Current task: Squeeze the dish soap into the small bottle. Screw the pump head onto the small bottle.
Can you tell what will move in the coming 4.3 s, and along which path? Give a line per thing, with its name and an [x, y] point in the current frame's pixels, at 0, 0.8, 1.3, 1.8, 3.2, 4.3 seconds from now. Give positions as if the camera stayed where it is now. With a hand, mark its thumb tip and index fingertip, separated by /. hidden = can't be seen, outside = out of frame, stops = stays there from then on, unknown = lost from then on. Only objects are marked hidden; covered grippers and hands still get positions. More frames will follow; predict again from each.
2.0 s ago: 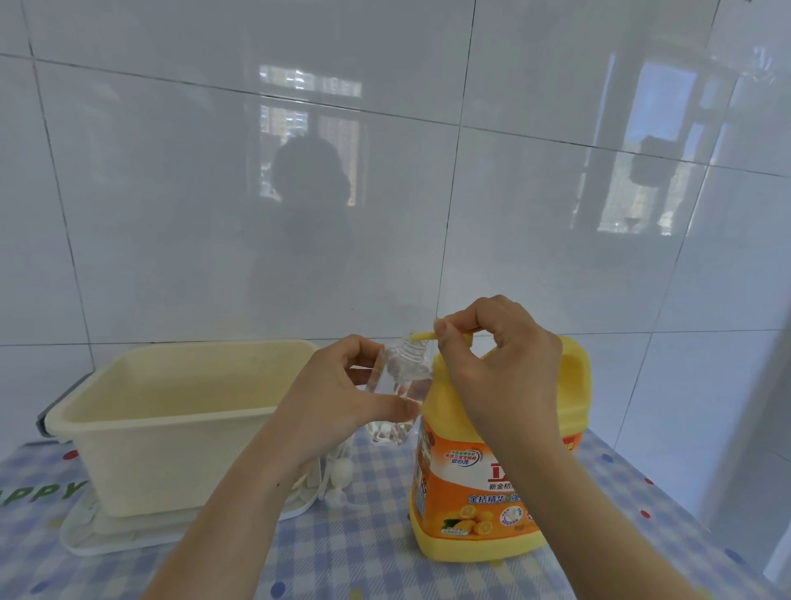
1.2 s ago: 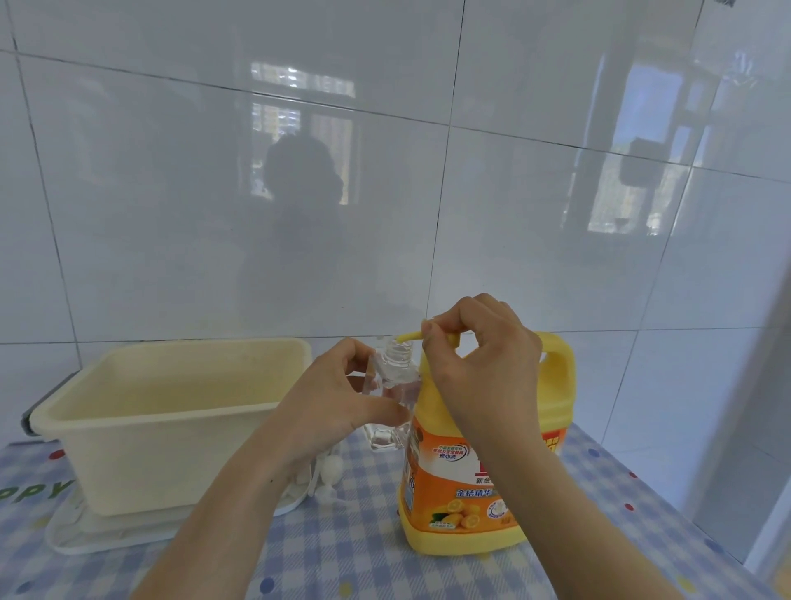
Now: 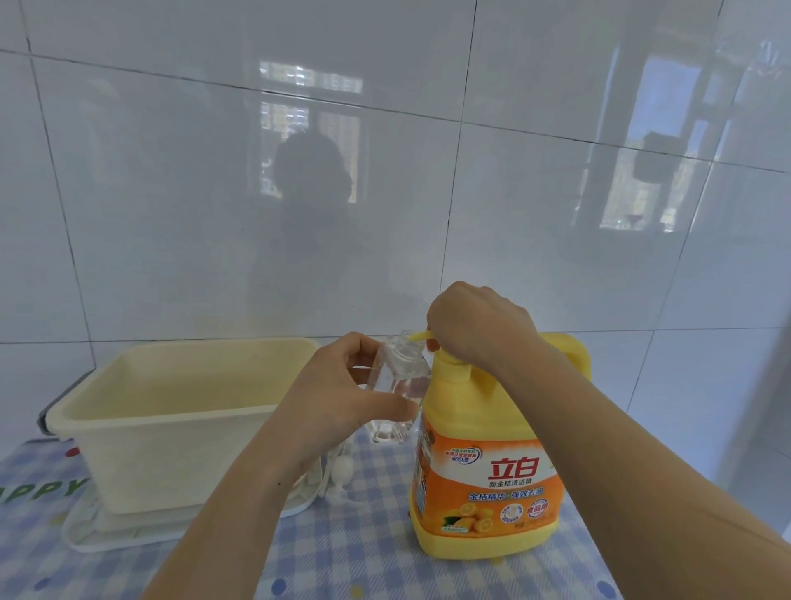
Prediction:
small clear plastic bottle: [399, 390] [402, 389] [376, 387] [272, 476] [269, 542] [270, 541]
small white pump head: [340, 475] [340, 475] [340, 475] [340, 475] hidden [321, 467]
left hand: [422, 414]/[398, 366] [429, 418]/[404, 368] [405, 409]/[374, 360] [289, 495]/[269, 439] [290, 563]/[279, 495] [291, 554]/[274, 491]
right hand: [450, 322]/[441, 336] [451, 316]/[437, 332] [419, 290]/[385, 273] [346, 390]/[300, 360] [351, 489]/[330, 460] [314, 474]/[315, 436]

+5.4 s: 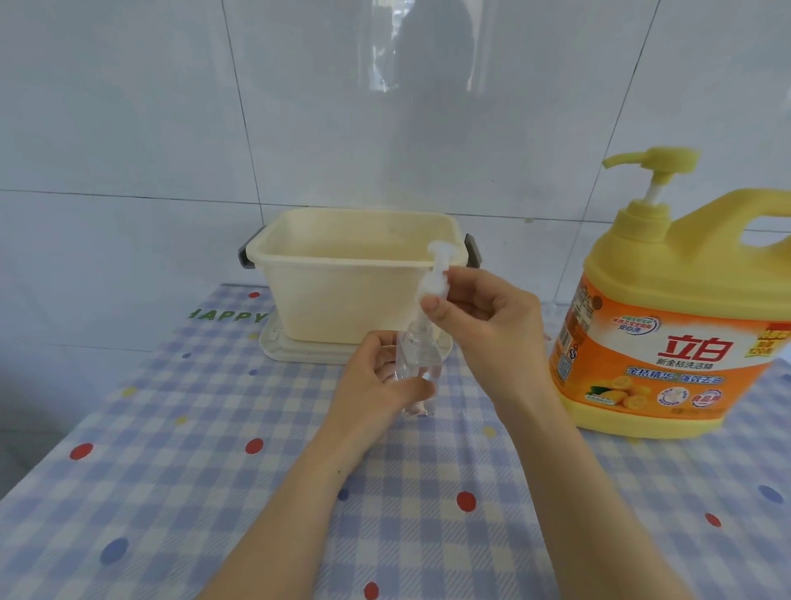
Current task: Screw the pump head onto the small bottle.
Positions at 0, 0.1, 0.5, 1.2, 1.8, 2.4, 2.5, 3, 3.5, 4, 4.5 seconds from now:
small white pump head: [434, 282] [431, 291] [422, 313] [427, 311] [421, 313] [424, 308] [421, 312] stops
right hand: [426, 296]/[432, 272] [423, 313]/[427, 285] [414, 333]/[422, 299] [418, 328]/[425, 300] [414, 328]/[426, 296] [413, 329]/[420, 313] [412, 332]/[421, 315] [405, 344]/[431, 330] [418, 324]/[427, 308] [412, 328]/[426, 288] [394, 339]/[428, 319]

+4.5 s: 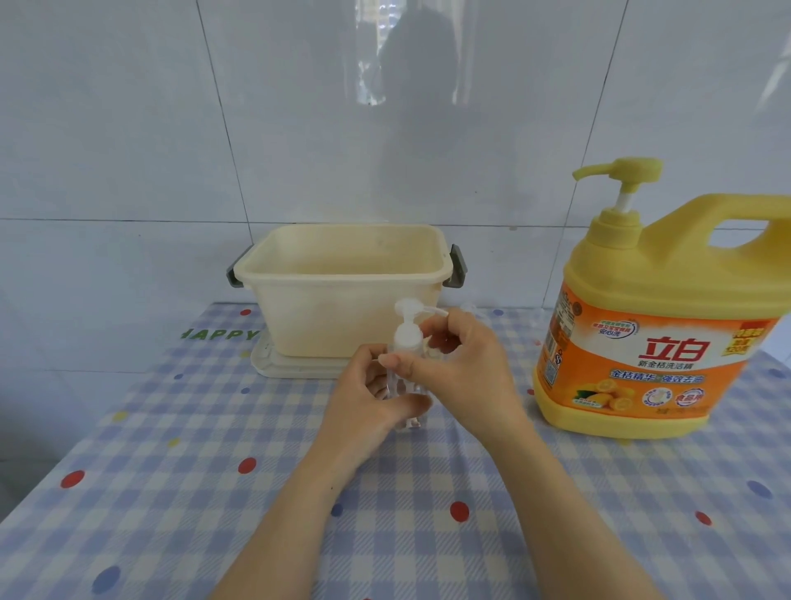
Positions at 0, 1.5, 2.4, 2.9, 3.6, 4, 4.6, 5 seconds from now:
small clear plastic bottle: [408, 390] [408, 388] [409, 389] [410, 389] [409, 390] [418, 388] [426, 405] [419, 396]
small white pump head: [408, 332] [408, 332] [410, 333] [412, 334] [413, 334] [423, 323] [428, 327] [415, 322]
left hand: [429, 404]/[406, 363] [434, 402]/[409, 360] [431, 404]/[409, 362] [432, 405]/[409, 363] [436, 401]/[412, 358] [445, 397]/[423, 350] [442, 417]/[448, 370] [440, 405]/[431, 357]
right hand: [381, 353]/[415, 332] [397, 347]/[393, 316] [388, 349]/[416, 334] [387, 349]/[411, 337] [389, 350]/[412, 335] [400, 343]/[413, 336] [421, 349]/[404, 333] [418, 343]/[402, 335]

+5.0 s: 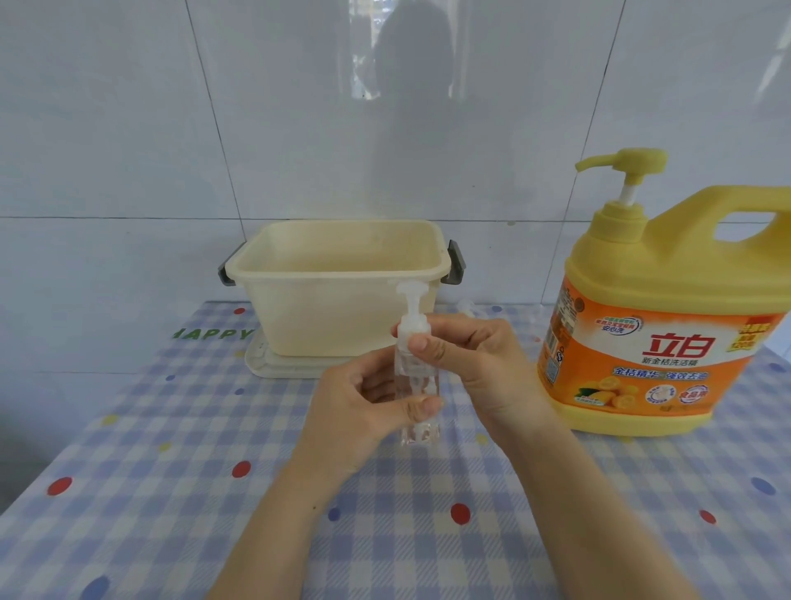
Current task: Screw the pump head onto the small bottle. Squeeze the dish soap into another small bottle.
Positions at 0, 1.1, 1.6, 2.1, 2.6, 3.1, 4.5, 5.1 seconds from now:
small clear plastic bottle: [418, 396] [322, 381] stops
small white pump head: [413, 320] [319, 329] stops
large yellow dish soap jug: [659, 322] [659, 322] [659, 322] [665, 328] [720, 325] [724, 323] [639, 331] [628, 334]
small clear plastic bottle: hidden hidden hidden hidden hidden hidden [498, 302] [518, 240]
left hand: [440, 406]/[430, 356] [375, 370]/[288, 331] [517, 335]/[479, 278] [533, 299]/[547, 263] [525, 274]/[548, 247] [574, 320]/[585, 300] [518, 317]/[502, 262] [541, 272]/[531, 193]
right hand: [416, 342]/[400, 333] [423, 323]/[412, 312] [680, 210]/[661, 176] [759, 225]/[692, 178] outside/[761, 177] outside/[732, 182] [727, 222]/[652, 190] [604, 97]/[551, 85]

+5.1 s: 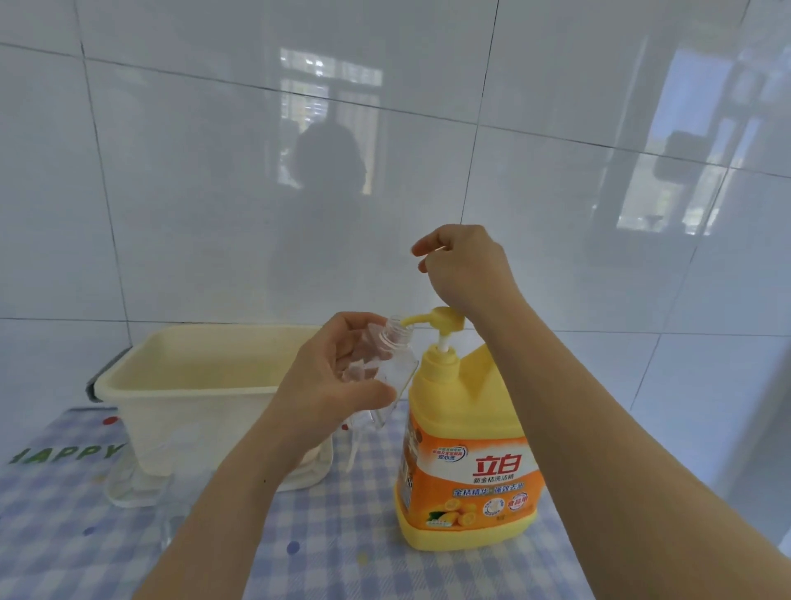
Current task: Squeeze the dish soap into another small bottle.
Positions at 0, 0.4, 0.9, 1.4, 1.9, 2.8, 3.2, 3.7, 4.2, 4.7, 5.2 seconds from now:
small clear plastic bottle: [379, 372] [380, 364] [376, 379] [377, 368] [374, 375] [382, 378] [377, 389] [378, 386] [380, 379] [377, 389] [379, 375]
left hand: [395, 402]/[391, 332] [407, 391]/[403, 324] [395, 403]/[397, 340] [400, 384]/[402, 332] [389, 401]/[404, 338] [405, 398]/[400, 332] [390, 407]/[399, 350] [394, 404]/[400, 344] [397, 395]/[399, 334] [390, 407]/[398, 348] [399, 388]/[400, 331]
right hand: [443, 262]/[409, 246] [443, 285]/[409, 285] [430, 316]/[406, 321] [432, 285]/[406, 292] [430, 307]/[407, 312] [428, 283]/[408, 290] [428, 309]/[408, 316] [427, 300]/[407, 308] [429, 293]/[408, 302] [428, 310]/[407, 315] [431, 285]/[409, 291]

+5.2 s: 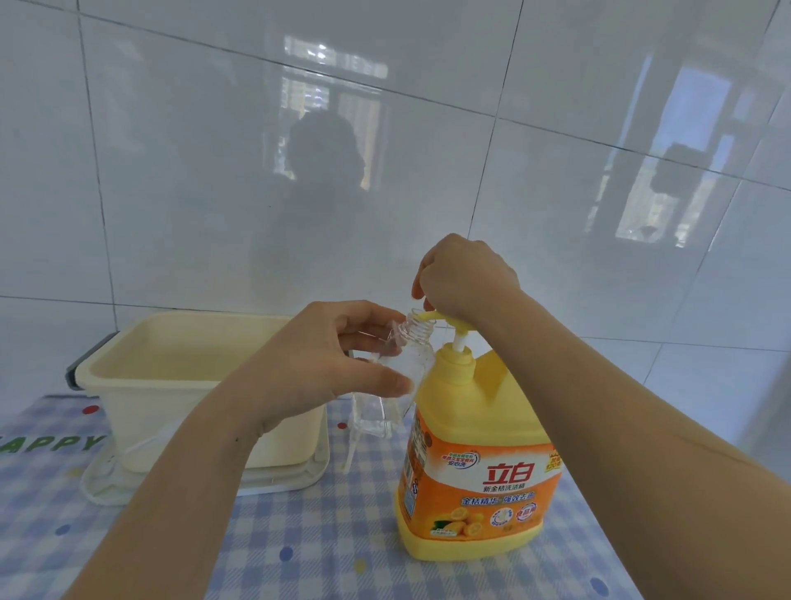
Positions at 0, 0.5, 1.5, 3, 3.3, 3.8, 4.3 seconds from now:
small clear plastic bottle: [392, 374] [387, 391] [391, 374] [391, 377] [386, 390] [386, 388] [390, 367]
left hand: [415, 389]/[414, 327] [400, 411]/[409, 345] [412, 389]/[411, 328] [414, 397]/[410, 330] [407, 409]/[412, 343] [406, 405]/[412, 342] [411, 383]/[411, 319]
right hand: [445, 281]/[420, 286] [437, 306]/[414, 312] [442, 282]/[417, 294] [446, 282]/[422, 289] [438, 306]/[415, 313] [439, 302]/[416, 309] [442, 279]/[419, 286]

